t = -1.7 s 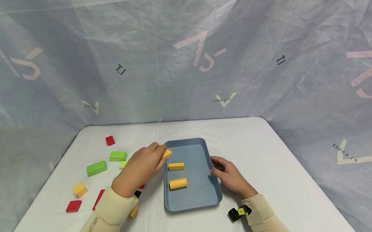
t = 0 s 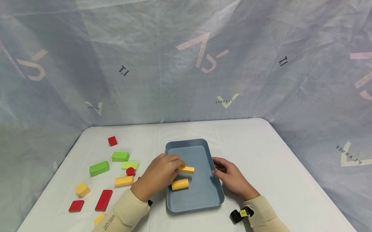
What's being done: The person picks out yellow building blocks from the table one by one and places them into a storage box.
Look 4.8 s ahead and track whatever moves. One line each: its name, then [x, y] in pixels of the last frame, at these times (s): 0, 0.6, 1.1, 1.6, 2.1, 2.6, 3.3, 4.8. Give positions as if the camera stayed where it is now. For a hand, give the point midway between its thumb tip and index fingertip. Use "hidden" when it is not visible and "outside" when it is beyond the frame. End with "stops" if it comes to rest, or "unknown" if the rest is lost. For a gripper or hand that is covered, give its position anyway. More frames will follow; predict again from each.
left hand: [182, 169] [182, 172] [181, 174] [181, 175] [173, 172] [159, 172] [141, 174] [131, 182]

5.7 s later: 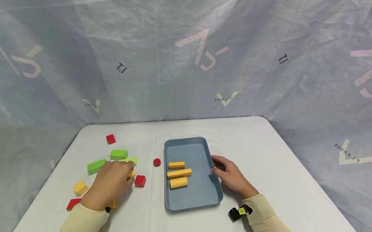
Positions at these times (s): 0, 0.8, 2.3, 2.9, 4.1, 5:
yellow cylinder block: [131, 173] [147, 162] [176, 166] [179, 166] [176, 167] [175, 167]
left hand: [130, 177] [147, 164] [176, 165] [180, 165] [172, 162] [156, 162]

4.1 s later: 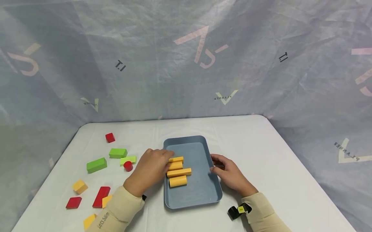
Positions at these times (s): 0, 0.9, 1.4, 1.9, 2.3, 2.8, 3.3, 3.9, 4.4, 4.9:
left hand: [172, 161] [155, 160] [147, 163] [136, 164] [130, 164] [118, 165] [104, 167] [90, 174] [90, 181] [86, 186]

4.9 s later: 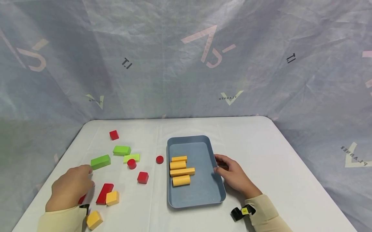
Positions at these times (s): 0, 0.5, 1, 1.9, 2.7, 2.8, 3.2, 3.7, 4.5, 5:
yellow cube block: hidden hidden hidden hidden hidden hidden [101, 164] [105, 159] [107, 155] [110, 154]
left hand: [90, 183] [88, 183] [89, 180] [93, 173] [97, 167] [98, 166] [100, 164] [105, 159] [108, 157] [112, 155]

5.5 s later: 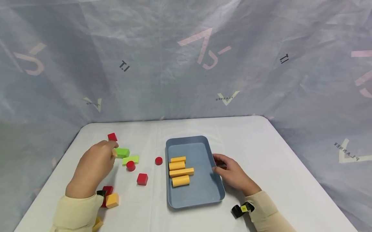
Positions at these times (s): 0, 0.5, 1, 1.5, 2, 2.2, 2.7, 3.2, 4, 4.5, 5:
yellow cube block: [114, 153] [123, 148] [130, 149] [128, 150] [131, 150] [132, 150] [138, 152] [144, 153] [155, 156] [159, 158] [163, 160]
left hand: [117, 153] [123, 148] [130, 150] [129, 150] [131, 149] [133, 149] [138, 152] [145, 153] [155, 156] [159, 157] [165, 161]

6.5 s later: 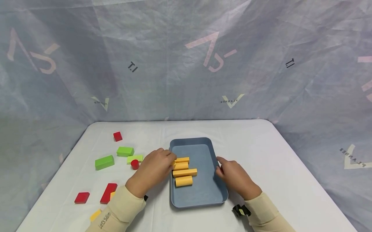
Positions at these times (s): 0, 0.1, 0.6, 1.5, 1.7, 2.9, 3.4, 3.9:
yellow cube block: [174, 164] [174, 164] [176, 165] [178, 170] stops
left hand: [174, 165] [175, 166] [175, 165] [174, 165] [174, 166] [169, 169] [162, 170] [145, 171]

